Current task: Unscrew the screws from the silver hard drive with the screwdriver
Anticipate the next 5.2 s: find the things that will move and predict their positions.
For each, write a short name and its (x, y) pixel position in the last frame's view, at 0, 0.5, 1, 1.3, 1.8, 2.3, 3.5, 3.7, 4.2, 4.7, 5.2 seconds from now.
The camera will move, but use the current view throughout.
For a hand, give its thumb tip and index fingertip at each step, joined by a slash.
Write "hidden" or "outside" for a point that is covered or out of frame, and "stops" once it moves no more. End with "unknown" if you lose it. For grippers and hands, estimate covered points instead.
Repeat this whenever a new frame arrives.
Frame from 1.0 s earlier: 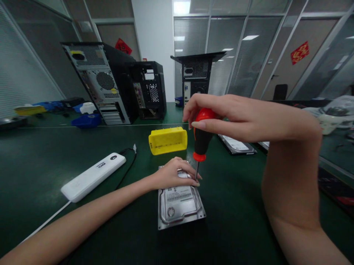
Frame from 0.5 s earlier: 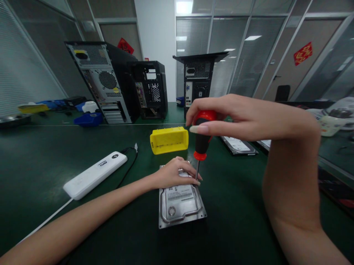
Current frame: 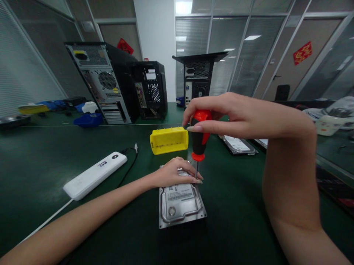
right hand: (192, 131)/(185, 128) (192, 121)/(189, 125) (191, 131)/(185, 131) (189, 131)/(189, 127) (188, 124)/(178, 123) (187, 130)/(180, 130) (188, 132)/(190, 128) (184, 131)/(188, 127) (188, 129)/(185, 127) (184, 131)/(197, 131) (193, 124)/(185, 130)

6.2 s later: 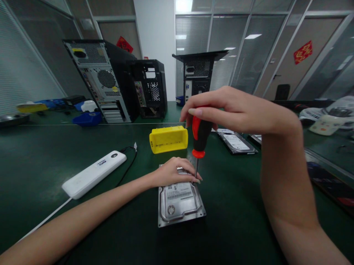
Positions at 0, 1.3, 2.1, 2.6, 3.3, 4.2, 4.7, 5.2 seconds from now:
right hand: (192, 114)/(182, 125) (193, 126)/(185, 127) (193, 114)/(176, 120) (186, 125)/(188, 128) (192, 114)/(183, 121) (185, 125)/(191, 128) (190, 115)/(196, 127) (182, 123)/(200, 130)

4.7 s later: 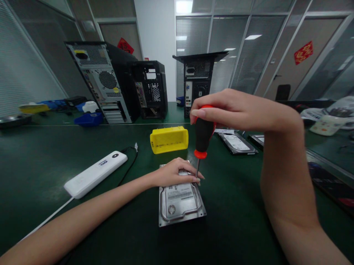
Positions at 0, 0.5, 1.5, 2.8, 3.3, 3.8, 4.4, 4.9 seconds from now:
right hand: (193, 115)/(198, 127) (185, 124)/(202, 130) (184, 126)/(182, 125) (188, 129)/(180, 119) (188, 127)/(179, 119) (187, 127)/(177, 115) (187, 122)/(176, 116) (190, 125)/(181, 116)

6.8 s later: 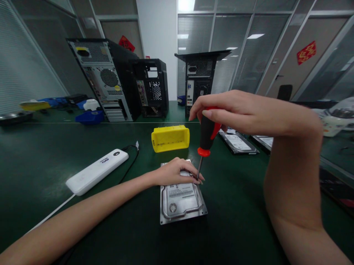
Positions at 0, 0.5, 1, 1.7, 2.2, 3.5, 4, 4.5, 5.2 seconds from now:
red and black screwdriver: (207, 137) (203, 137) (201, 137) (199, 137) (198, 138) (207, 143) (207, 139) stops
left hand: (199, 185)/(204, 184) (200, 185)/(203, 182) (202, 186)/(202, 181) (201, 185)/(201, 181) (201, 185)/(204, 179) (199, 182)/(207, 173) (199, 182)/(206, 159) (202, 183)/(207, 163) (200, 183)/(207, 163)
right hand: (200, 115)/(192, 121) (190, 122)/(184, 120) (194, 120)/(178, 112) (190, 126)/(177, 117) (186, 129)/(176, 119) (213, 136)/(194, 129) (199, 130)/(199, 127) (191, 131)/(189, 129) (200, 132)/(189, 129)

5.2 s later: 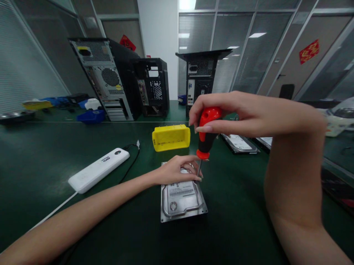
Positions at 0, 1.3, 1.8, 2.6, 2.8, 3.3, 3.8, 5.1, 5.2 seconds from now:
red and black screwdriver: (206, 140) (206, 138) (211, 136) (210, 139) (208, 138) (214, 139) (211, 139) (208, 137) (208, 137)
left hand: (201, 182)/(208, 162) (202, 180)/(205, 180) (201, 180)/(207, 177) (202, 181)/(205, 180) (201, 181)/(206, 180) (201, 181)/(206, 179) (202, 183)/(207, 180) (203, 184)/(205, 177) (203, 185)/(207, 171)
right hand: (201, 130)/(190, 127) (200, 129)/(189, 124) (196, 122)/(206, 125) (200, 106)/(208, 127) (203, 105)/(198, 125) (202, 117)/(208, 131) (204, 121)/(198, 128) (198, 120)/(195, 124) (198, 119)/(195, 124)

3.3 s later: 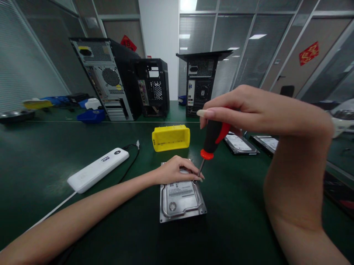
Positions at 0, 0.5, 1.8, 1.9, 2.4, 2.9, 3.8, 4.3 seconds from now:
red and black screwdriver: (212, 139) (209, 139) (207, 137) (207, 138) (206, 138) (206, 138) (207, 136) (203, 138)
left hand: (200, 181)/(205, 180) (201, 184)/(206, 181) (201, 185)/(204, 177) (201, 185)/(206, 172) (201, 185)/(206, 166) (202, 186)/(206, 163) (200, 180)/(204, 180) (200, 180)/(204, 181)
right hand: (201, 117)/(206, 131) (203, 122)/(197, 128) (196, 120)/(194, 125) (196, 120)/(194, 124) (195, 119)/(193, 125) (196, 120)/(194, 125) (193, 116)/(196, 124) (194, 128)/(186, 123)

